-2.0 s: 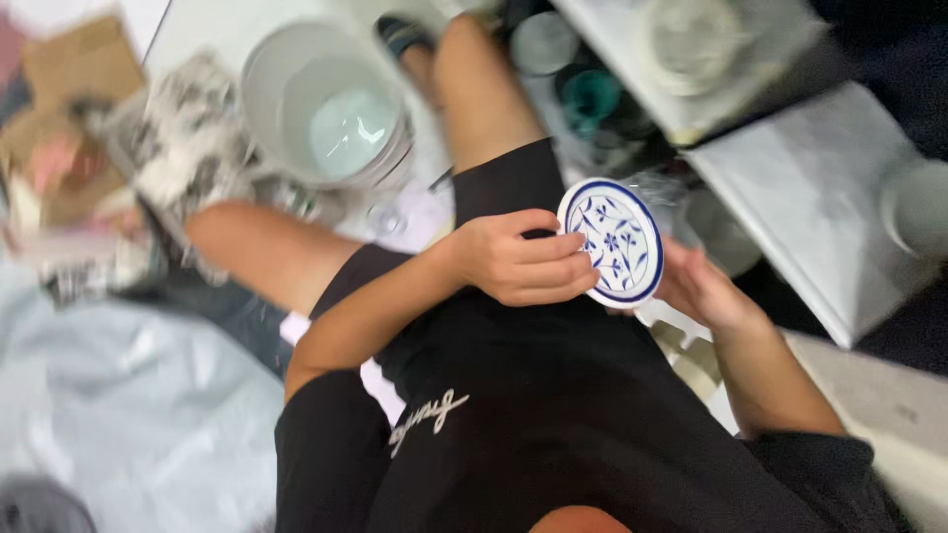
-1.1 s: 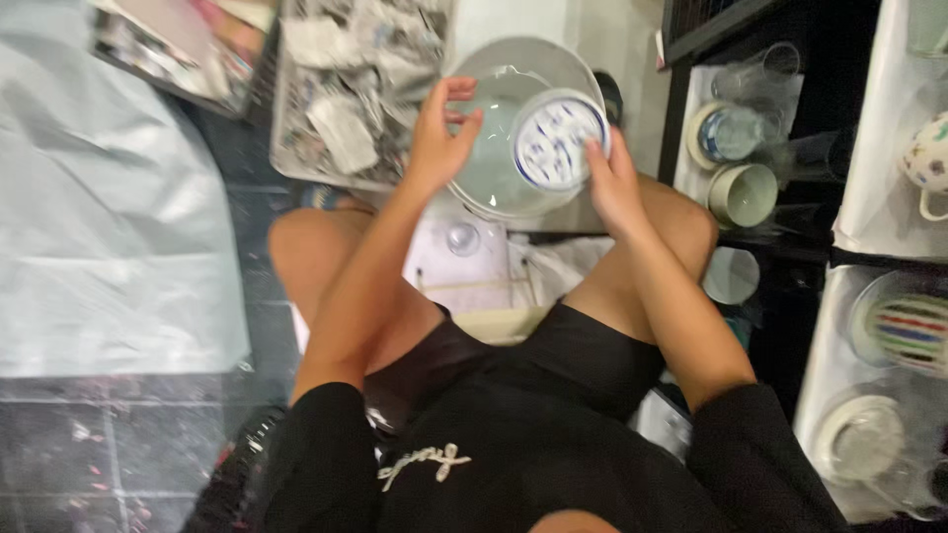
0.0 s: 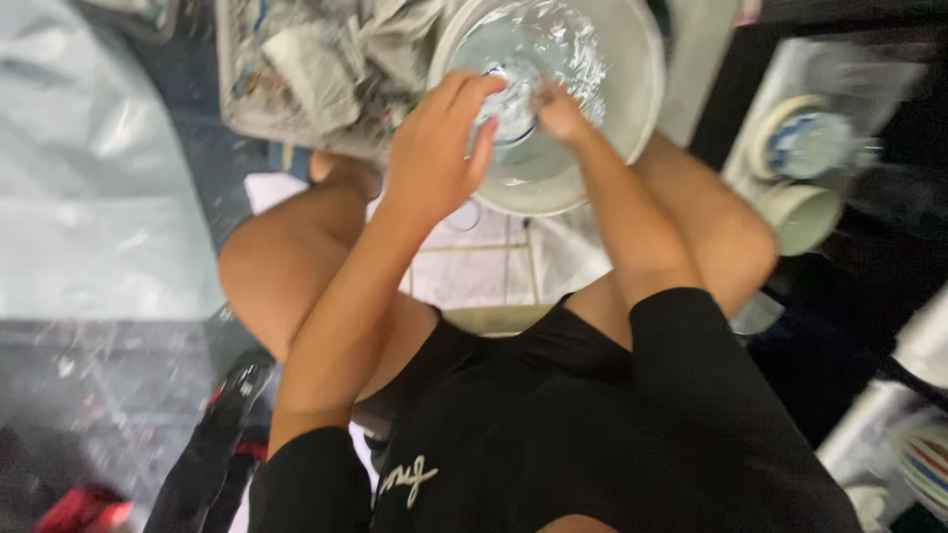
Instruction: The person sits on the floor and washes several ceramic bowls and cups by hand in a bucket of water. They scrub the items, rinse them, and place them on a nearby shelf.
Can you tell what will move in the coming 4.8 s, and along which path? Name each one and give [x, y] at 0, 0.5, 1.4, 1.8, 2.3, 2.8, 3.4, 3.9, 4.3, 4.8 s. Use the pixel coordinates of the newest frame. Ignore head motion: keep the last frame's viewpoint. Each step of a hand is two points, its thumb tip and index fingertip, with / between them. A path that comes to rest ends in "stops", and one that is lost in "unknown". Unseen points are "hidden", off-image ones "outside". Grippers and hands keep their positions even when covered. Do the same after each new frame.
small white dish with blue floral pattern: [508, 104] [509, 88] [511, 97] [510, 91] [515, 94] [537, 88] [562, 67] [583, 29] [538, 52] [521, 68]
left hand: [494, 120]/[499, 81] [482, 116]/[487, 88] [495, 144]/[498, 104] [481, 132]/[487, 98] [486, 125]/[486, 103] [511, 90]/[505, 81] [533, 88]/[526, 57] [503, 120]/[491, 76] [494, 125]/[492, 77] [490, 112]/[498, 79]
right hand: [529, 101]/[524, 90] [536, 92]/[526, 86] [529, 79]/[529, 79] [525, 84]/[528, 84] [540, 79]/[531, 80] [567, 83]/[556, 81] [587, 61]/[581, 54] [598, 35]/[605, 18] [562, 50]/[572, 36] [545, 64]/[544, 51]

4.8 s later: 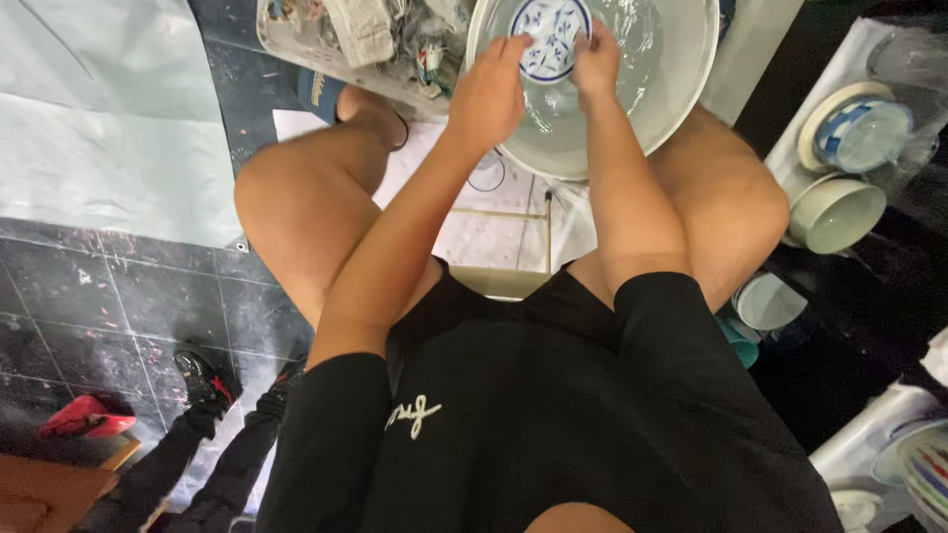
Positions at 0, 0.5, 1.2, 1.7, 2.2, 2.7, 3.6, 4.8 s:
small white dish with blue floral pattern: [550, 38] [545, 63] [559, 77] [552, 82] [580, 42] [576, 54] [536, 99] [538, 83]
left hand: [511, 80]/[525, 44] [520, 72]/[486, 27] [539, 74]/[533, 51] [522, 111]/[505, 54] [528, 129]/[552, 84] [525, 129]/[544, 96] [507, 114]/[507, 70] [529, 103]/[511, 66]
right hand: [576, 39]/[576, 24] [575, 53]/[571, 44] [592, 57]/[578, 60] [572, 74]/[580, 52] [592, 50]/[599, 35] [591, 57]/[601, 40] [559, 78]/[553, 84] [551, 85]/[558, 68]

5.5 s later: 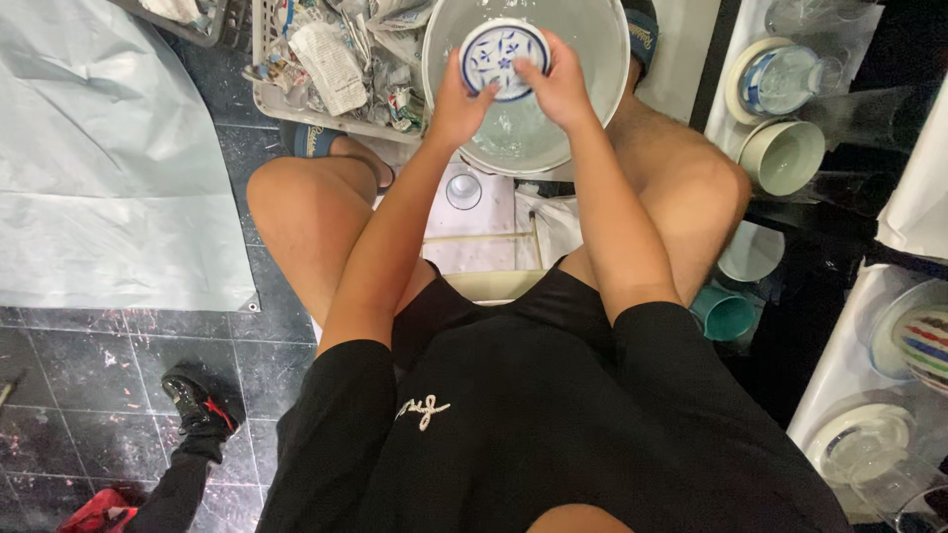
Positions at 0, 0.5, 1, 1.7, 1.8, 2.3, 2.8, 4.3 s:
small white dish with blue floral pattern: [504, 61] [540, 20] [509, 67] [507, 58] [508, 64] [513, 66] [513, 71] [517, 94]
left hand: [494, 89]/[473, 45] [497, 115]/[495, 67] [498, 120]/[501, 70] [493, 77]/[474, 50] [494, 80]/[481, 62] [487, 117]/[471, 67] [477, 153]/[500, 137] [512, 141]/[510, 122]
right hand: [517, 63]/[523, 39] [558, 16]/[559, 2] [531, 56]/[538, 46] [538, 52]/[533, 43] [538, 54]/[534, 43] [525, 64]/[526, 40] [527, 63]/[528, 41] [529, 76]/[531, 63]

